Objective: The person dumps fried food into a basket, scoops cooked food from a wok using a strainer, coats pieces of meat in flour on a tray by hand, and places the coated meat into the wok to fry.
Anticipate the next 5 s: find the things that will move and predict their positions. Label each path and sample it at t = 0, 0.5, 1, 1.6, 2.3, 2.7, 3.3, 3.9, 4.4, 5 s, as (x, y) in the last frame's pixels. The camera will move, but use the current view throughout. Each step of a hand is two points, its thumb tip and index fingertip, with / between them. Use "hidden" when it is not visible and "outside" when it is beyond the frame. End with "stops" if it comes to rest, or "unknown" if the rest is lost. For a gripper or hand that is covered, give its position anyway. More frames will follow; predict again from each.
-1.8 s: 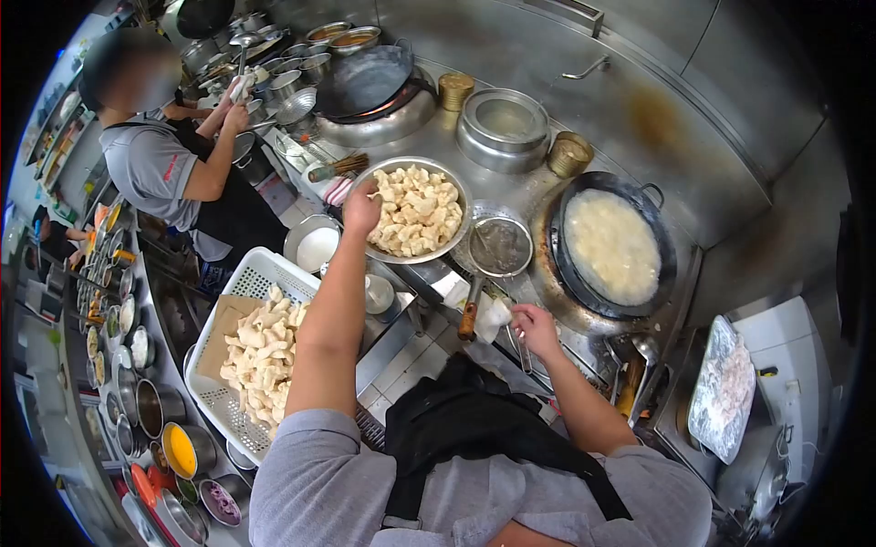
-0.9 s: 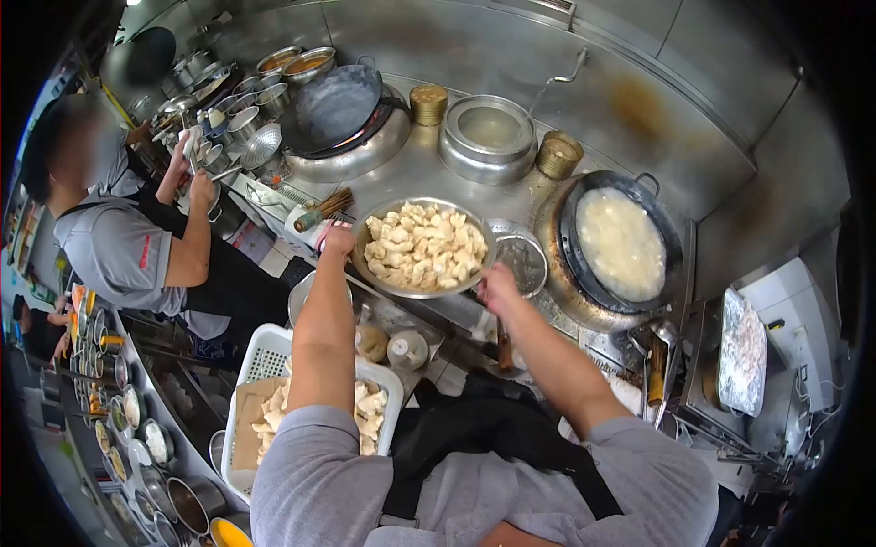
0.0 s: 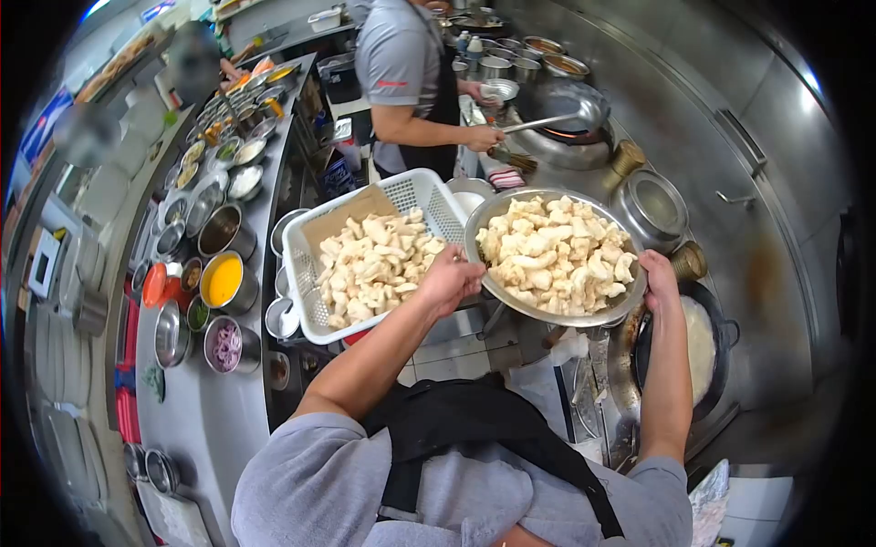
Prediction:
large steel bowl: (556, 257) (432, 264) (443, 269) (466, 264) (479, 232) (502, 262) (608, 188) (558, 229) stops
wire mesh strainer: (606, 299) (606, 299) (606, 299) (606, 299) (606, 299) (606, 299) (606, 299) (606, 299) (609, 296) (759, 383)
left hand: (482, 263)/(476, 256) (322, 314)/(325, 308) (321, 317)/(321, 319) (343, 311)/(345, 315) (330, 294)/(334, 297) (365, 312)/(371, 314) (539, 184)/(541, 182) (541, 248)/(538, 244) (523, 317)/(523, 320) (400, 367)/(401, 366)
right hand: (640, 252)/(637, 258) (467, 187)/(472, 198) (467, 187)/(476, 193) (490, 165)/(500, 166) (493, 124)/(504, 121) (554, 179)/(563, 176) (720, 283)/(717, 274) (589, 412)/(588, 412) (623, 361)/(621, 358) (705, 453)/(717, 445)

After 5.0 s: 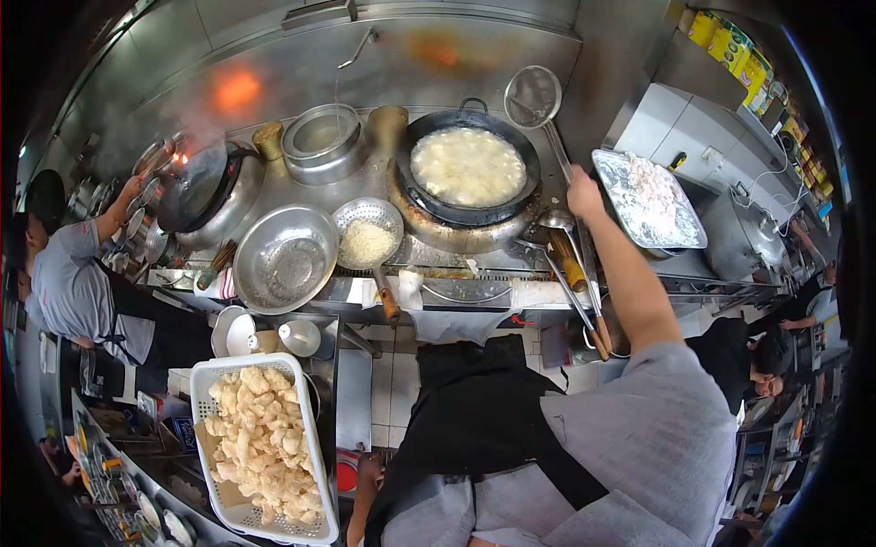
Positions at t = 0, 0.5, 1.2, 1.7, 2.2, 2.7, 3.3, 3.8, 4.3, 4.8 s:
wire mesh strainer: (534, 98) (515, 169) (450, 151) (473, 144) (334, 188) (300, 181) (519, 117) (488, 172) (452, 148) (469, 147)
left hand: (379, 456)/(378, 454) (420, 432)/(421, 431) (398, 424)/(397, 421) (387, 457)/(387, 456) (382, 457)/(386, 456) (402, 473)/(403, 470) (391, 450)/(391, 444) (398, 447)/(399, 441) (398, 443)/(400, 435) (390, 442)/(392, 434)
right hand: (574, 183)/(572, 168) (591, 173)/(579, 172) (518, 192)/(520, 198) (537, 208)/(531, 208) (431, 231)/(425, 232) (398, 207)/(391, 200) (577, 169)/(576, 163) (555, 185)/(554, 189) (518, 185)/(516, 188) (524, 209)/(520, 209)

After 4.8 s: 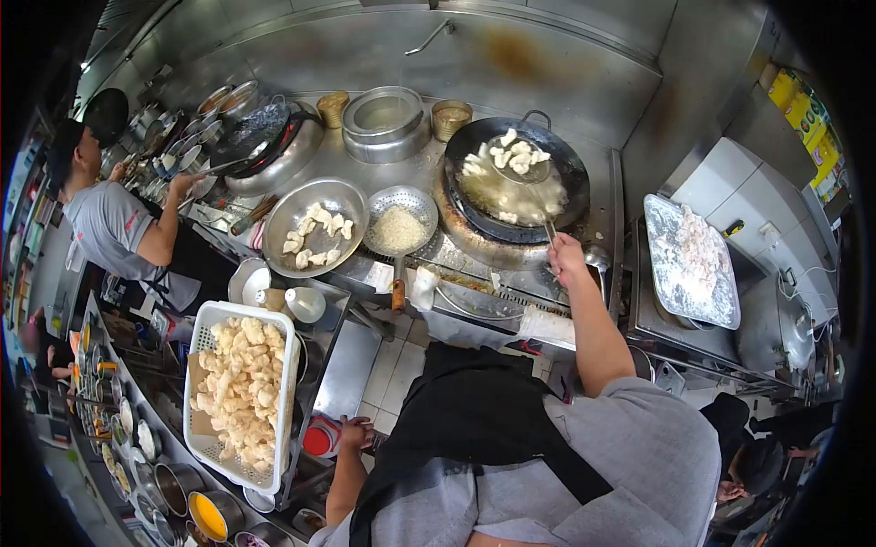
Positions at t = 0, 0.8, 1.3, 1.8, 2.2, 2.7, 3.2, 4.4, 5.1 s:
wire mesh strainer: (520, 160) (358, 183) (355, 159) (563, 130) (561, 192) (501, 184) (509, 154) (437, 131) (547, 187)
left hand: (363, 424)/(368, 417) (366, 435)/(370, 428) (371, 459)/(374, 453) (368, 451)/(372, 443) (366, 440)/(371, 435) (363, 438)/(369, 432) (363, 441)/(369, 434) (367, 447)/(371, 441) (367, 419)/(372, 411)
right hand: (555, 238)/(550, 238) (438, 242)/(434, 241) (440, 219)/(435, 209) (605, 207)/(605, 196) (611, 251)/(607, 247) (539, 226)/(537, 227) (542, 233)/(535, 230) (502, 213)/(496, 208) (596, 244)/(593, 245)

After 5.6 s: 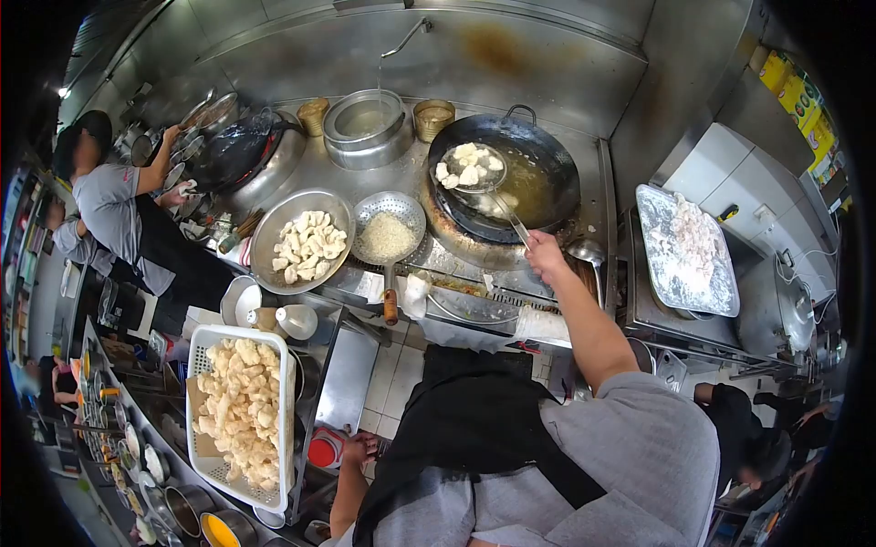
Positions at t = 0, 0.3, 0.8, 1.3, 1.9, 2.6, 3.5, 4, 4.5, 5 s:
wire mesh strainer: (472, 170) (480, 174) (431, 166) (329, 202) (387, 136) (525, 178) (469, 164) (389, 168) (351, 169) (534, 154)
left hand: (366, 439)/(373, 435) (364, 441)/(371, 436) (369, 453)/(373, 447) (368, 465)/(371, 458) (360, 445)/(363, 437) (367, 426)/(373, 418) (365, 443)/(370, 436) (372, 471)/(376, 463) (371, 463)/(373, 454) (367, 454)/(372, 447)
right hand: (527, 238)/(522, 237) (528, 246)/(522, 244) (494, 247)/(488, 243) (402, 247)/(401, 239) (473, 218)/(470, 209) (571, 229)/(569, 226) (523, 240)/(517, 234) (473, 236)/(466, 230) (427, 230)/(426, 222) (582, 234)/(580, 226)

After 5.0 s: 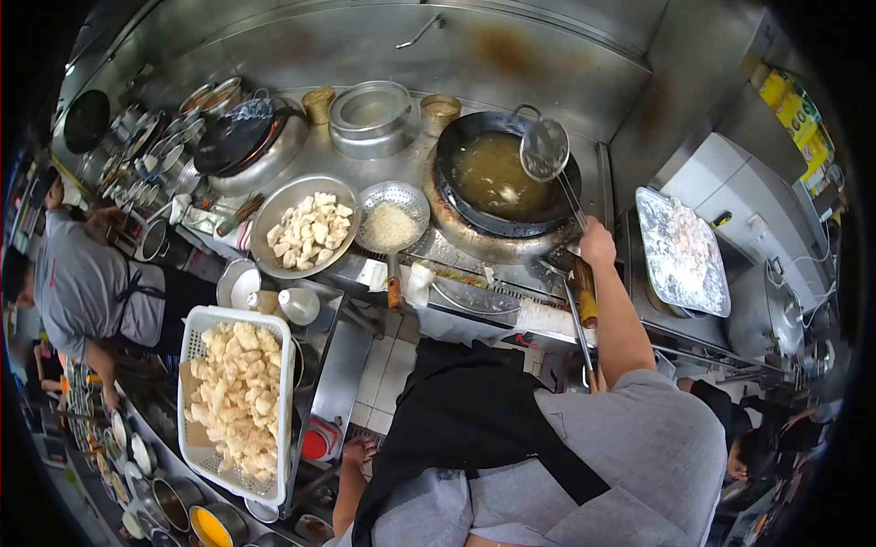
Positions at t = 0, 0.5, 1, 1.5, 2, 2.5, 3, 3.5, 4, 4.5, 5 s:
wire mesh strainer: (545, 150) (519, 187) (478, 158) (409, 127) (563, 169) (516, 161) (484, 143) (468, 145) (392, 211) (397, 220) (402, 220)
left hand: (364, 445)/(369, 438) (361, 412)/(367, 402) (364, 454)/(367, 446) (364, 450)/(367, 443) (372, 440)/(377, 435) (368, 411)/(374, 402) (371, 439)/(375, 432) (370, 431)/(372, 423) (364, 447)/(367, 439) (357, 433)/(364, 427) (536, 345)/(545, 337)
right hand: (588, 229)/(585, 221) (571, 264)/(565, 260) (538, 236)/(529, 230) (486, 199)/(481, 191) (600, 237)/(599, 227) (548, 220)/(543, 213) (530, 214)/(522, 204) (515, 218)/(508, 211) (459, 275)/(450, 254) (427, 306)/(433, 284) (685, 337)/(679, 326)

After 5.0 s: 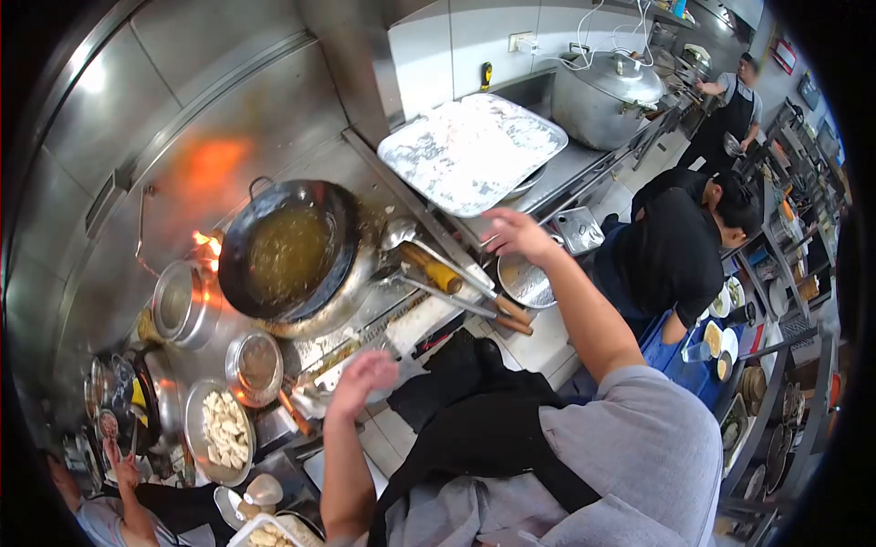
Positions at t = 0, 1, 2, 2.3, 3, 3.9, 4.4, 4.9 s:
left hand: (380, 370)/(384, 355) (494, 139)/(453, 118) (481, 132)/(473, 122) (444, 110)/(453, 102) (502, 125)/(482, 114) (487, 151)/(469, 135) (475, 118)/(455, 120) (458, 114)/(431, 113)
right hand: (494, 224)/(484, 220) (466, 99)/(474, 93) (497, 134)/(495, 115) (499, 133)/(498, 112) (485, 119)/(489, 112) (504, 154)/(489, 124) (515, 127)/(507, 118) (496, 105)/(494, 100)

